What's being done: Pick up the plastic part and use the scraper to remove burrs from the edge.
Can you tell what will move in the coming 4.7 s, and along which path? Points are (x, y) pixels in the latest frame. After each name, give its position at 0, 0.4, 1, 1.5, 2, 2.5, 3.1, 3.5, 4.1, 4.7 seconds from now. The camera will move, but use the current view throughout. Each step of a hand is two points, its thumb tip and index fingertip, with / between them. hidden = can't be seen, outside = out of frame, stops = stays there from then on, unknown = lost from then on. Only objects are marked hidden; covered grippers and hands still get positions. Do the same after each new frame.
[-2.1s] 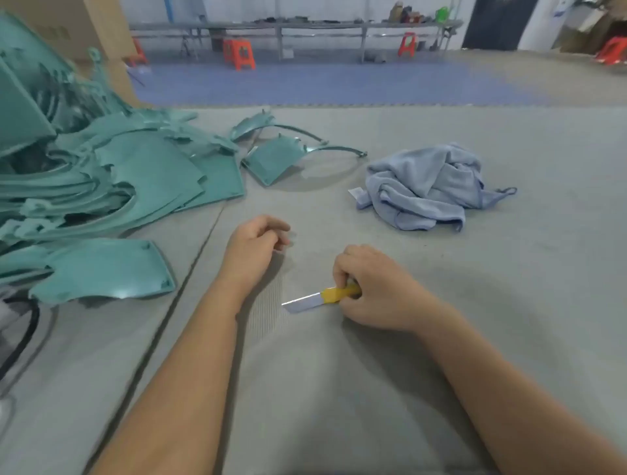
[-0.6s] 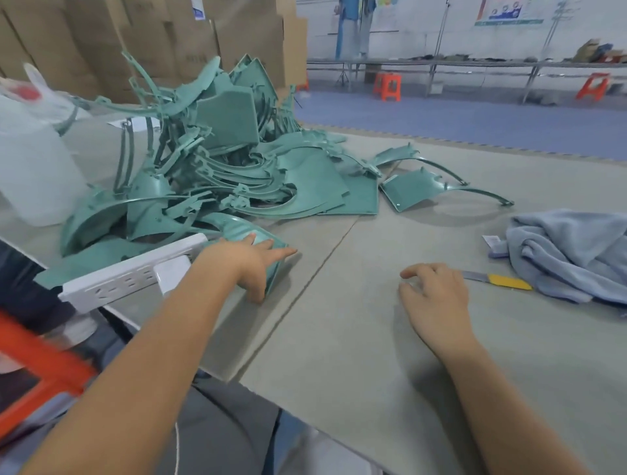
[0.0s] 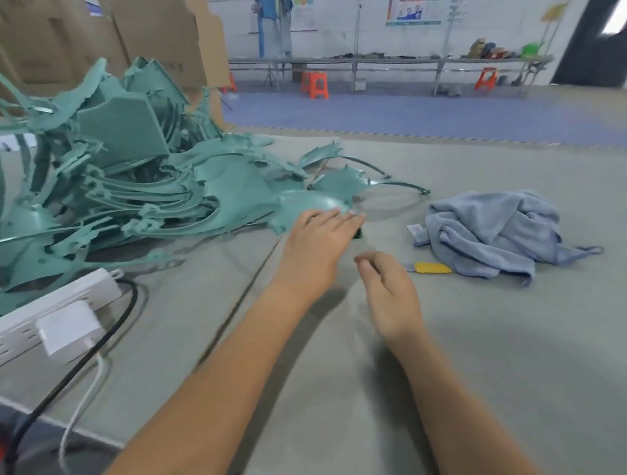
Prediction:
yellow-handled scraper knife: (419, 267) (419, 267) (419, 267) (419, 267) (417, 268) (417, 232) (410, 239) (402, 252) (378, 264) (379, 262)
teal plastic part with curved arm: (302, 206) (367, 226) (430, 262) (403, 223) (396, 206) (398, 230) (371, 204) (380, 217) (388, 218) (396, 224)
left hand: (326, 240)/(355, 213) (397, 292)/(414, 245) (368, 265)/(373, 266) (366, 246)/(359, 261) (350, 242)/(353, 254) (360, 270)/(363, 279) (362, 246)/(365, 261) (356, 255)/(374, 268) (345, 227)/(371, 273) (360, 268)/(375, 276)
right hand: (359, 263)/(350, 263) (407, 254)/(405, 247) (462, 250)/(476, 234) (470, 243)/(481, 215) (429, 267)/(436, 271) (416, 242)/(402, 246) (414, 237)/(403, 247) (400, 251)/(398, 256) (383, 259)/(379, 277) (385, 257)/(385, 278)

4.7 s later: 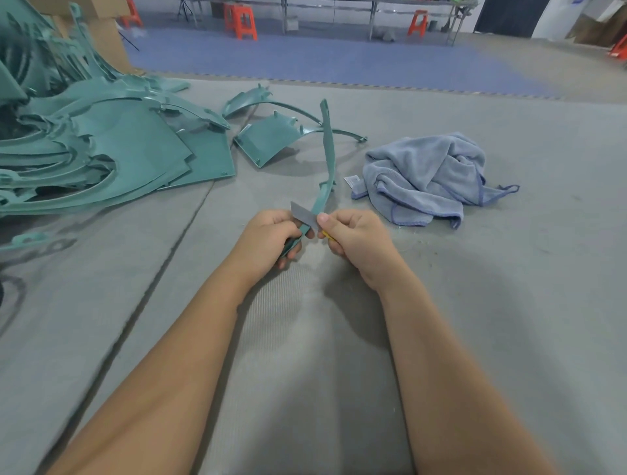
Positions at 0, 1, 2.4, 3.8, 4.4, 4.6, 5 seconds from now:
yellow-handled scraper knife: (312, 221) (344, 200) (360, 197) hidden (326, 216) stops
teal plastic part with curved arm: (328, 176) (331, 190) (325, 175) (325, 180) (329, 177) (337, 183) (340, 182)
left hand: (294, 230)/(311, 237) (287, 231)/(306, 244) (297, 206)/(308, 221) (297, 208)/(300, 230) (291, 207)/(293, 227) (296, 210)/(295, 233) (299, 212)/(297, 236)
right hand: (320, 214)/(321, 238) (349, 195)/(345, 214) (356, 196)/(354, 198) (355, 182)/(342, 201) (332, 206)/(329, 231) (330, 208)/(334, 234) (333, 207)/(339, 232)

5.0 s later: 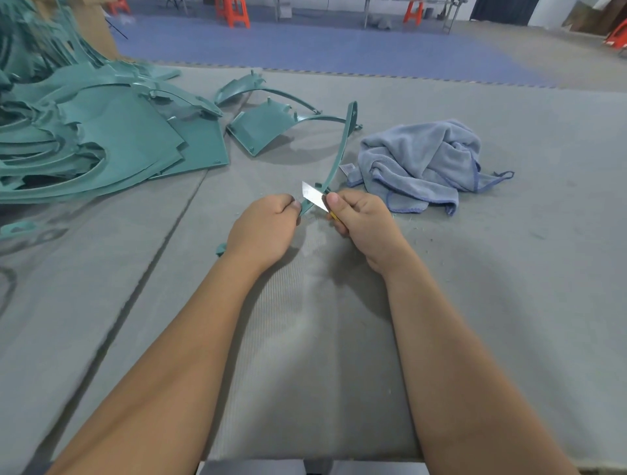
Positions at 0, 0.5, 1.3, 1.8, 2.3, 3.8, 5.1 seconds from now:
yellow-handled scraper knife: (321, 202) (356, 178) (340, 187) (343, 186) (346, 184) (306, 185) (363, 164)
teal plastic part with curved arm: (335, 168) (337, 182) (343, 167) (346, 165) (349, 160) (338, 156) (324, 180)
left hand: (293, 199)/(292, 224) (295, 203)/(291, 228) (295, 204)/(292, 230) (296, 203)/(293, 229) (299, 201)/(295, 227) (287, 186)/(280, 211) (308, 207)/(303, 190)
right hand: (328, 194)/(334, 218) (364, 177)/(367, 198) (347, 182)/(342, 204) (350, 181)/(347, 203) (352, 179)/(352, 206) (317, 181)/(318, 204) (367, 163)/(359, 170)

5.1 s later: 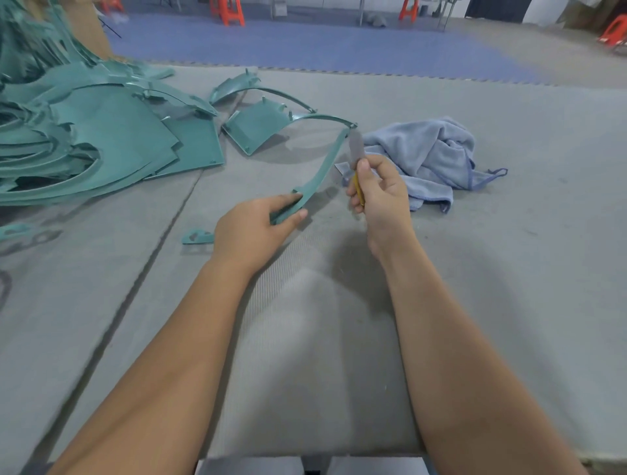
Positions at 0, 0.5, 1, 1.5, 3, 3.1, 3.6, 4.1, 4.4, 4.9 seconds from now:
yellow-handled scraper knife: (358, 163) (364, 147) (350, 168) (359, 155) (351, 172) (351, 178) (308, 191) (306, 193) (317, 185) (304, 198)
teal plastic part with curved arm: (318, 178) (322, 181) (319, 183) (318, 182) (320, 173) (320, 171) (327, 167) stops
left hand: (303, 205)/(298, 189) (298, 218)/(299, 203) (296, 217)/(299, 203) (294, 215)/(299, 202) (293, 200)/(296, 195) (293, 196)/(296, 193) (294, 199)/(295, 194) (293, 196)/(291, 209) (293, 196)/(290, 210) (291, 200)/(288, 217)
right hand: (361, 161)/(354, 168) (366, 150)/(353, 160) (351, 169)/(342, 183) (359, 157)/(346, 166) (356, 161)/(337, 176) (357, 158)/(323, 185) (310, 195)/(302, 203) (309, 198)/(309, 212) (319, 190)/(317, 205) (305, 201)/(306, 215)

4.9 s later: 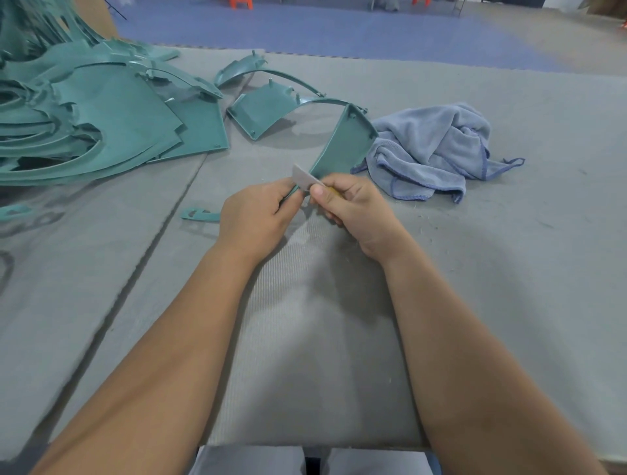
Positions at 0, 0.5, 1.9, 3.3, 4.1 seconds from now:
yellow-handled scraper knife: (311, 183) (311, 180) (335, 111) (310, 156) (351, 131)
teal plastic part with curved arm: (340, 152) (342, 148) (321, 159) (329, 139) (326, 163)
left hand: (298, 185)/(294, 203) (301, 182)/(295, 205) (287, 176)/(282, 197) (287, 174)/(277, 201) (290, 178)/(278, 204)
right hand: (312, 187)/(312, 201) (315, 181)/(316, 196) (341, 117)/(333, 134) (323, 160)/(321, 182) (359, 141)/(351, 158)

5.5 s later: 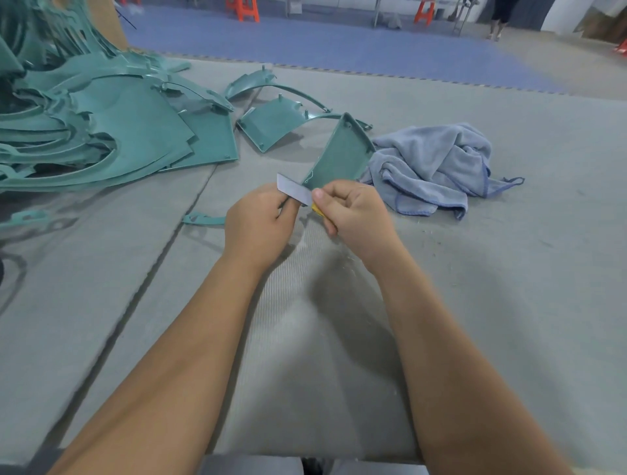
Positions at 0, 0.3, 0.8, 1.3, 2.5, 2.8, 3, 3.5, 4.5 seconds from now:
yellow-handled scraper knife: (306, 197) (329, 173) (318, 185) (361, 158) (382, 188) (386, 163) (394, 146) (362, 135) (348, 136)
teal plastic part with curved arm: (338, 160) (337, 157) (339, 156) (329, 168) (323, 181) (335, 171) (340, 182) stops
left hand: (292, 193)/(284, 218) (299, 193)/(284, 221) (299, 192)/(284, 222) (297, 190)/(281, 220) (307, 203)/(301, 184) (300, 182)/(297, 201) (311, 180)/(299, 209) (305, 177)/(284, 209) (307, 178)/(288, 210)
right hand: (316, 191)/(320, 214) (339, 173)/(334, 189) (331, 179)/(334, 200) (336, 164)/(365, 186) (382, 159)/(356, 180) (369, 161)/(355, 175) (385, 145)/(354, 167) (364, 141)/(363, 164) (353, 130)/(350, 146)

